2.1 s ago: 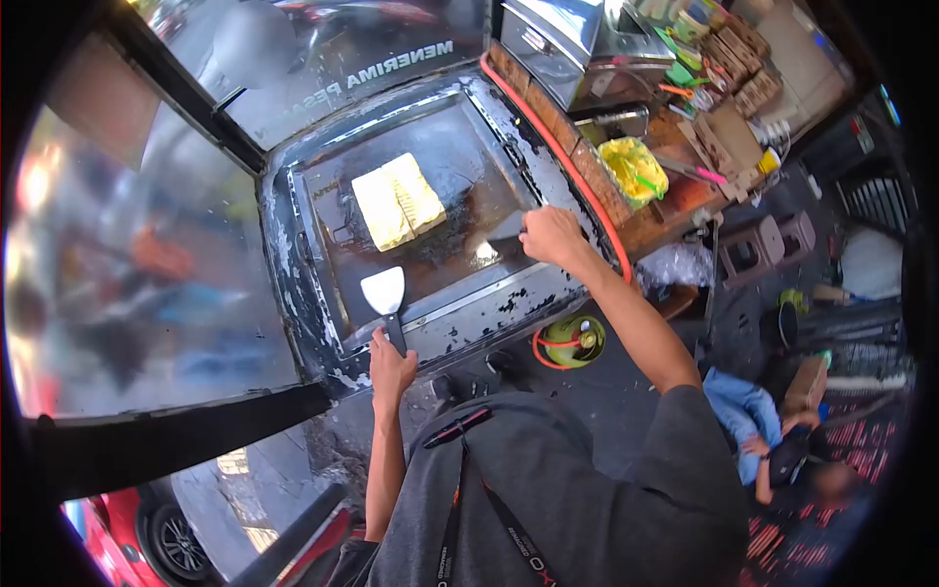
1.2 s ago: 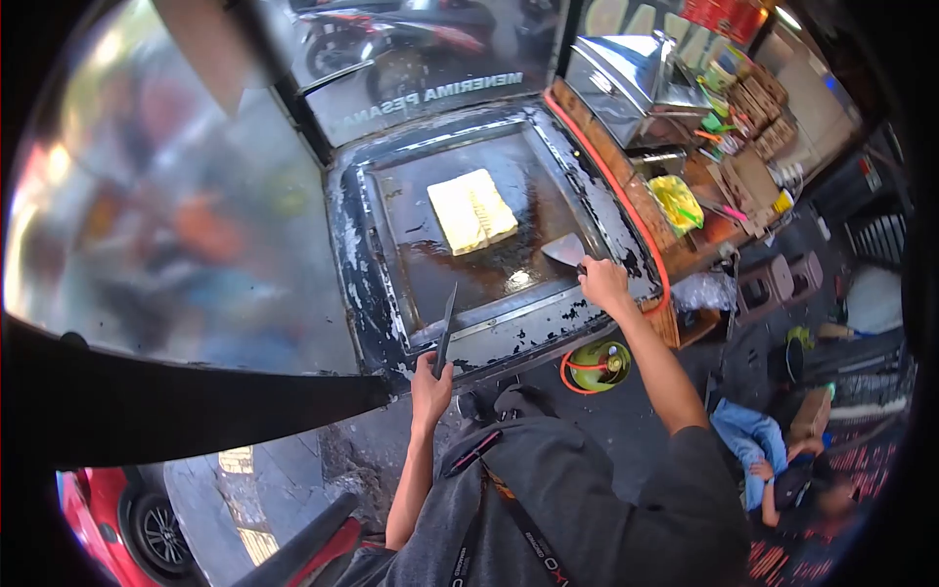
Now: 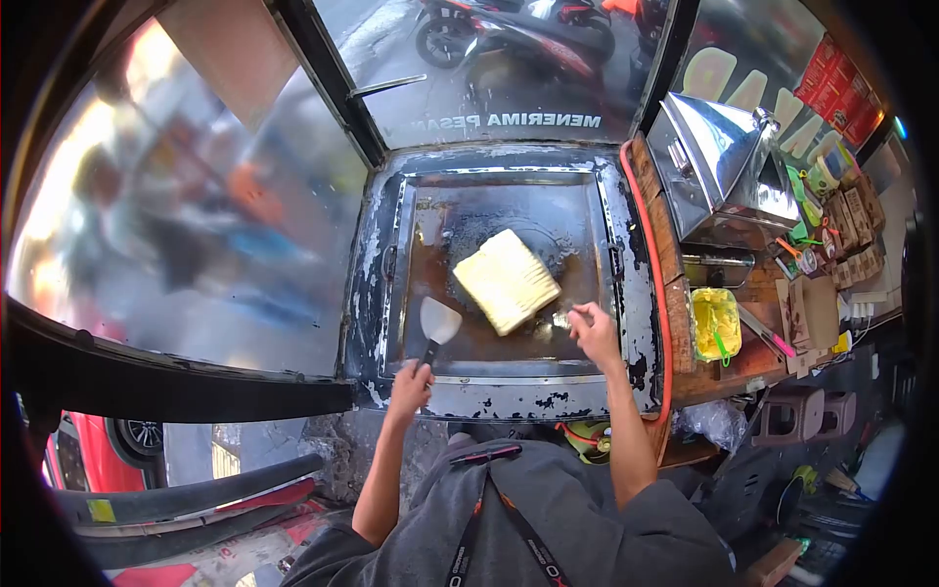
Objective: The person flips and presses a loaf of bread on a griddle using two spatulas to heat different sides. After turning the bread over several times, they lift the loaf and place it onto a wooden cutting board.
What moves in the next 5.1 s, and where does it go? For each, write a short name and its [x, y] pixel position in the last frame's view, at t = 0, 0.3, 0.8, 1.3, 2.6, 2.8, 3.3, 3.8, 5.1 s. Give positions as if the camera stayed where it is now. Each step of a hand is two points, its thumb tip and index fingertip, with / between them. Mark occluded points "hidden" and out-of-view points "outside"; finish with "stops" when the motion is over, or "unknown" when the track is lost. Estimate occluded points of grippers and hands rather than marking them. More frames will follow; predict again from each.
buttered loaf of bread: [506, 280] [519, 290] [480, 281] [508, 277] [508, 261] [509, 264] [494, 265] [544, 316] [498, 260]
rounded metal spatula with black handle: [436, 333] [468, 312] [422, 309] [442, 348] [451, 313] [535, 359] [417, 317] [497, 300] [442, 334]
triangular metal spatula with dark handle: [568, 313] [578, 311] [525, 282] [549, 253] [542, 251] [489, 212] [540, 281] [575, 357] [564, 331]
left hand: [428, 367]/[430, 374] [459, 346]/[456, 353] [432, 345]/[422, 349] [443, 382]/[446, 394] [453, 342]/[446, 340] [518, 377]/[517, 372] [414, 348]/[414, 346] [475, 324]/[475, 315] [435, 359]/[438, 367]
right hand: [572, 315]/[573, 312] [590, 337]/[588, 335] [539, 299]/[538, 302] [566, 270]/[568, 269] [553, 262]/[553, 268] [507, 220]/[509, 224] [560, 305]/[561, 301] [581, 377]/[590, 357] [572, 359]/[583, 347]

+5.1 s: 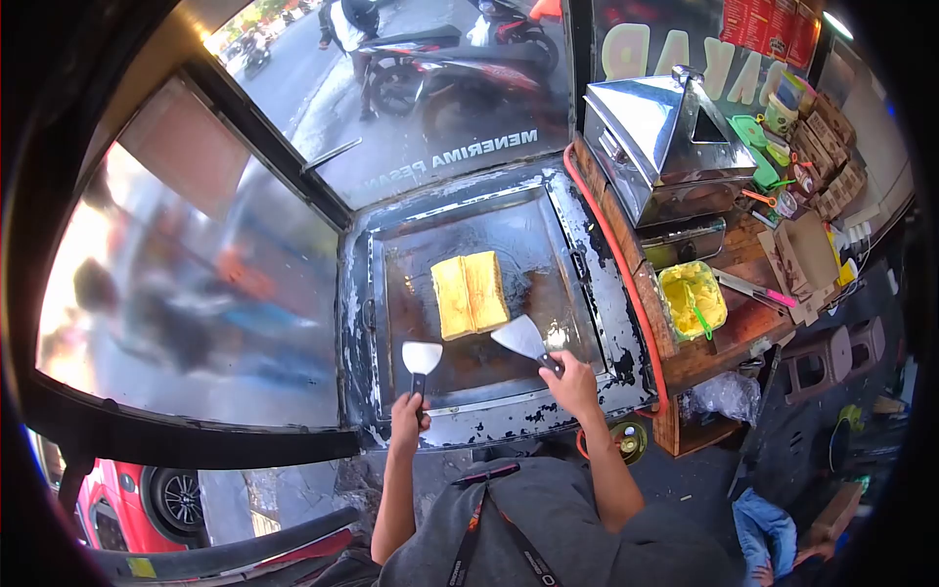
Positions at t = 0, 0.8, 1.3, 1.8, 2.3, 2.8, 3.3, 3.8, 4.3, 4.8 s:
rounded metal spatula with black handle: [420, 370] [446, 397] [446, 410] [450, 403] [443, 398] [412, 346] [404, 350] [387, 413] [356, 428] [356, 415]
triangular metal spatula with dark handle: [530, 345] [505, 281] [499, 281] [499, 271] [500, 287] [506, 331] [511, 330] [404, 301] [404, 379] [502, 347]
left hand: [417, 394]/[422, 401] [448, 425]/[453, 431] [448, 440]/[454, 443] [452, 433]/[457, 437] [447, 425]/[452, 430] [418, 374]/[416, 375] [408, 376]/[411, 379] [395, 444]/[399, 442] [366, 463]/[370, 459] [360, 450]/[362, 447]
right hand: [542, 370]/[553, 356] [534, 271]/[523, 271] [521, 266]/[512, 267] [523, 262]/[513, 259] [521, 278]/[514, 275] [514, 345]/[516, 338] [525, 349]/[531, 338] [408, 302]/[412, 290] [415, 403]/[417, 397] [524, 344]/[524, 343]

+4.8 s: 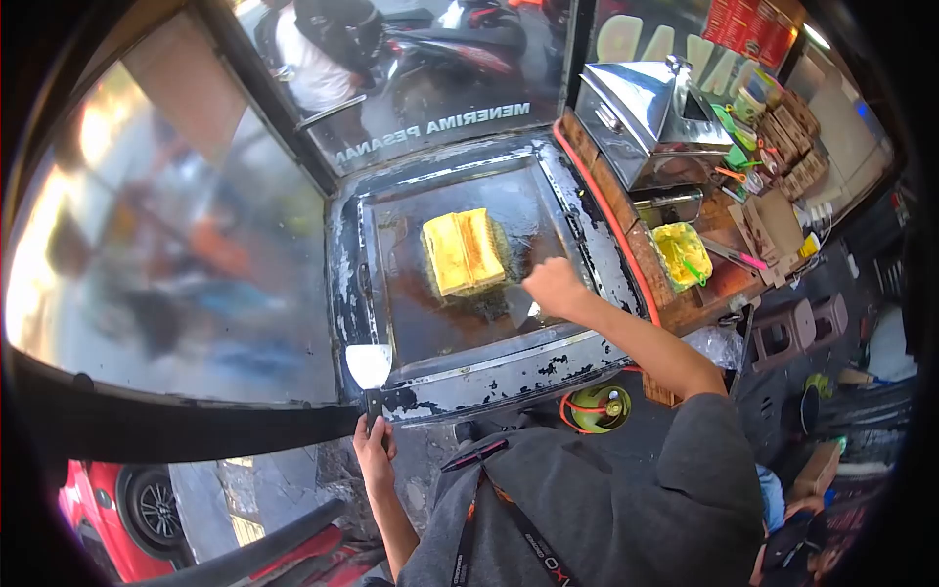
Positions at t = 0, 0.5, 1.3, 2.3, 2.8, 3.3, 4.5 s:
rounded metal spatula with black handle: [371, 380] [398, 337] [416, 294] [413, 369] [382, 391] [395, 378] [449, 346]
triangular metal spatula with dark handle: [521, 296] [538, 269] [543, 269] [401, 249] [441, 325] [519, 304] [565, 310]
left hand: [379, 418]/[381, 416] [404, 370]/[403, 374] [421, 320]/[421, 323] [422, 407]/[422, 405] [391, 432]/[392, 431] [403, 413]/[405, 412] [467, 400]/[445, 391]
right hand: [542, 292]/[541, 291] [570, 292]/[568, 278] [578, 287]/[575, 269] [409, 242]/[411, 240] [442, 357]/[442, 354] [546, 291]/[540, 288] [608, 359]/[609, 346]

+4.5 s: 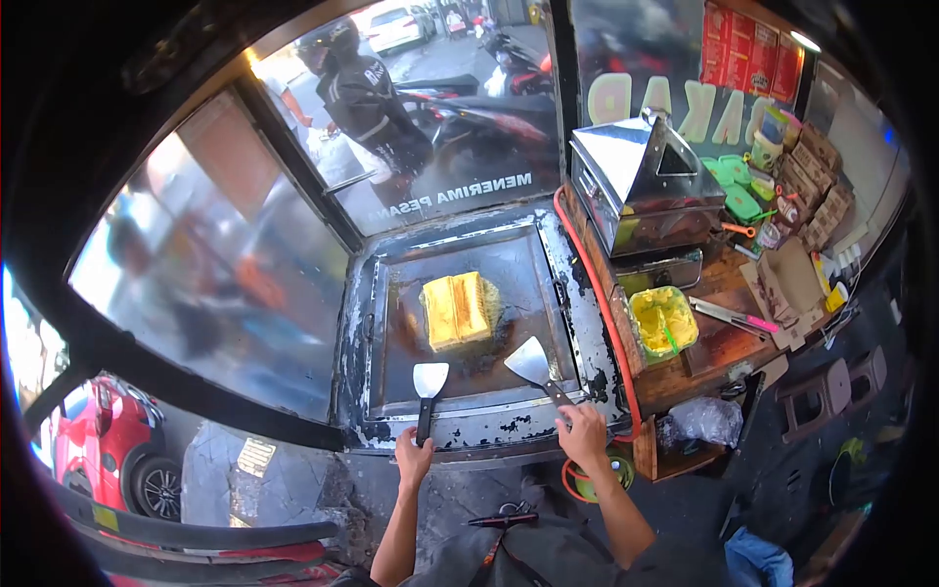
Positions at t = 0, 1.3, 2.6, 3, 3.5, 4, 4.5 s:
left hand: [429, 441]/[413, 430] [431, 577]/[435, 576] [446, 547]/[445, 548] [456, 523]/[455, 524] [461, 511]/[459, 514] [461, 512]/[460, 516] [455, 490]/[460, 491]

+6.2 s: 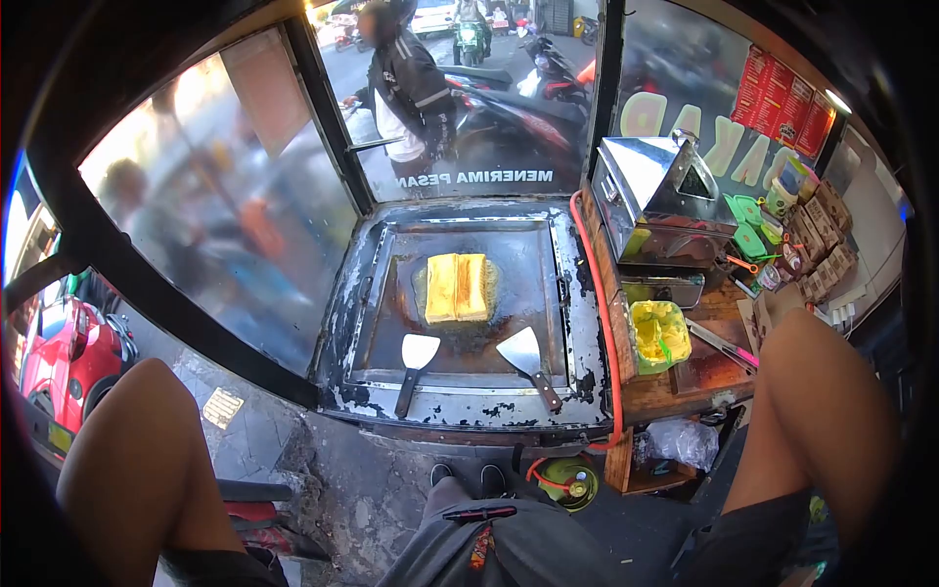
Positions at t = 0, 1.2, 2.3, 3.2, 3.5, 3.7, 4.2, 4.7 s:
rounded metal spatula with black handle: [415, 365] [415, 365] [415, 365] [414, 364] [412, 369] [397, 360] [482, 361] [405, 339]
triangular metal spatula with dark handle: [528, 364] [528, 364] [528, 364] [529, 370] [520, 374] [520, 340] [447, 250] [511, 314]

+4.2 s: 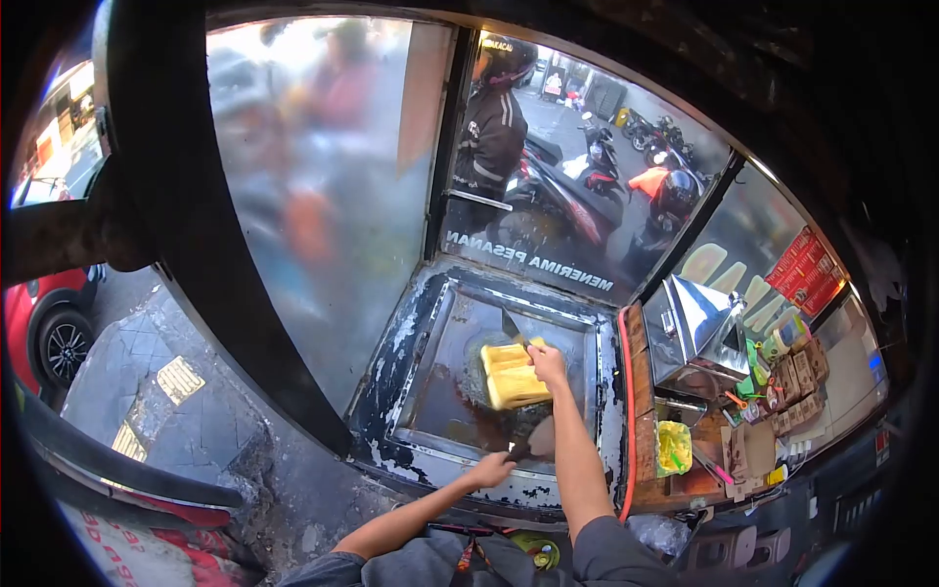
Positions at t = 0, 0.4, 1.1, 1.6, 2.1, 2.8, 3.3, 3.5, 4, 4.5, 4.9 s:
rounded metal spatula with black handle: [530, 446] [459, 409] [445, 432] [406, 443] [413, 414] [462, 427] [473, 439] stops
triangular metal spatula with dark handle: [516, 333] [560, 408] [496, 353] [455, 411] [526, 430] [575, 389] [569, 428] [569, 448] stops
left hand: [515, 463]/[509, 464] [456, 435]/[452, 441] [433, 462]/[430, 471] [395, 482]/[395, 491] [402, 452]/[405, 454] [448, 456]/[450, 459] [463, 466]/[462, 468] stops
right hand: [532, 347]/[529, 352] [565, 422]/[566, 421] [497, 361]/[504, 354] [452, 429]/[454, 425] [545, 421]/[545, 421] [590, 407]/[589, 405] [576, 452]/[582, 443] [578, 473]/[584, 461] stops

